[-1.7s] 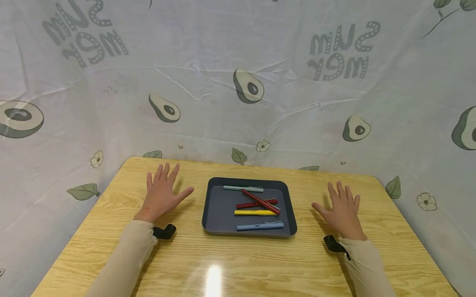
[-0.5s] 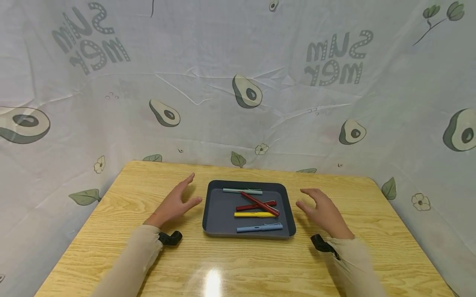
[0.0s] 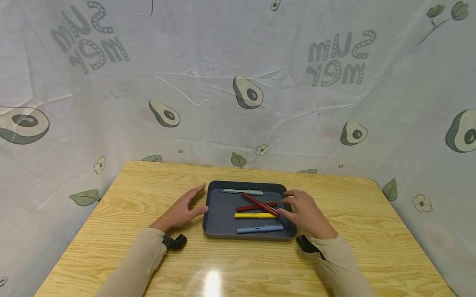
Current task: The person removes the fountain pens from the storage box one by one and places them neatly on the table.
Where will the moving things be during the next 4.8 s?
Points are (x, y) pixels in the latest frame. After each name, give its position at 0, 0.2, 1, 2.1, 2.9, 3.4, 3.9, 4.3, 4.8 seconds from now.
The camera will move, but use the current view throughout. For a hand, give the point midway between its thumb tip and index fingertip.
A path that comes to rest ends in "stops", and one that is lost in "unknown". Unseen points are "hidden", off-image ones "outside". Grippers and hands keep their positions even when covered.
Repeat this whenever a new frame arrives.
red fountain pen: (260, 205) (260, 205) (263, 206) (268, 199) (268, 198) (269, 198) (270, 197) (271, 196) (274, 196)
right hand: (283, 208) (281, 212) (286, 210) (285, 202) (287, 201) (290, 201) (292, 199) (293, 198) (297, 196)

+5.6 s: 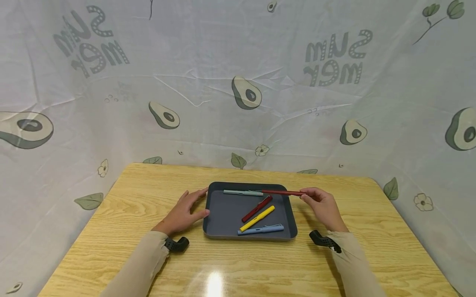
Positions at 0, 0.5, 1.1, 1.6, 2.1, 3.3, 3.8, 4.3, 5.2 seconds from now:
red fountain pen: (283, 192) (303, 192) (309, 199) (307, 197) (308, 199) (300, 199) stops
right hand: (305, 193) (326, 193) (330, 198) (326, 200) (325, 198) (308, 190) (304, 191) (301, 192) (299, 190)

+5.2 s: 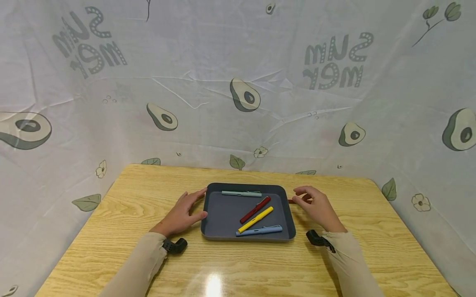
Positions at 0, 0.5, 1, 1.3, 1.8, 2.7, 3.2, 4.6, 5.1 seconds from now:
yellow fountain pen: (256, 219) (256, 219) (256, 219) (256, 219) (255, 220) (250, 214) (251, 208) (276, 196) (278, 197)
right hand: (298, 194) (293, 196) (283, 201) (274, 208) (273, 213) (270, 212) (274, 207) (299, 197) (301, 196)

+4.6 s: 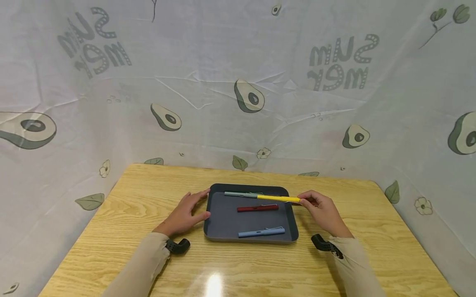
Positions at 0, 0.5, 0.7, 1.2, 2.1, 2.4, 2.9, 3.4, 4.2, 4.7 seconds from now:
yellow fountain pen: (279, 198) (281, 199) (281, 197) (285, 196) (289, 195) (295, 195) (304, 193) (308, 191) (311, 192) (311, 196)
right hand: (302, 199) (304, 198) (305, 198) (308, 196) (312, 196) (317, 195) (325, 195) stops

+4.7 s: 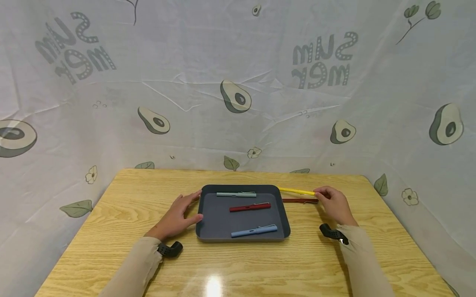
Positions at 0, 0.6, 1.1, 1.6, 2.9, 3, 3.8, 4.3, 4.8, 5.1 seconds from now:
yellow fountain pen: (297, 191) (296, 193) (296, 195) (306, 197) stops
right hand: (319, 192) (315, 194) (314, 194) (316, 191) (290, 190) (289, 190) (279, 194) (276, 197) stops

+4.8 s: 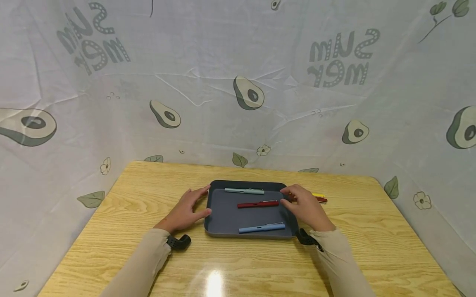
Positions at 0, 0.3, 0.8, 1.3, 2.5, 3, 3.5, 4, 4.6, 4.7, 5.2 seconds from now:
red fountain pen: (258, 205) (258, 205) (258, 205) (258, 206) (257, 200) (266, 197) (273, 197) (277, 196) (281, 197) (281, 198) (285, 195)
right hand: (285, 198) (283, 198) (277, 204) (277, 204) (278, 199) (288, 197) (295, 196) (301, 195) (303, 198) (303, 198) (307, 196)

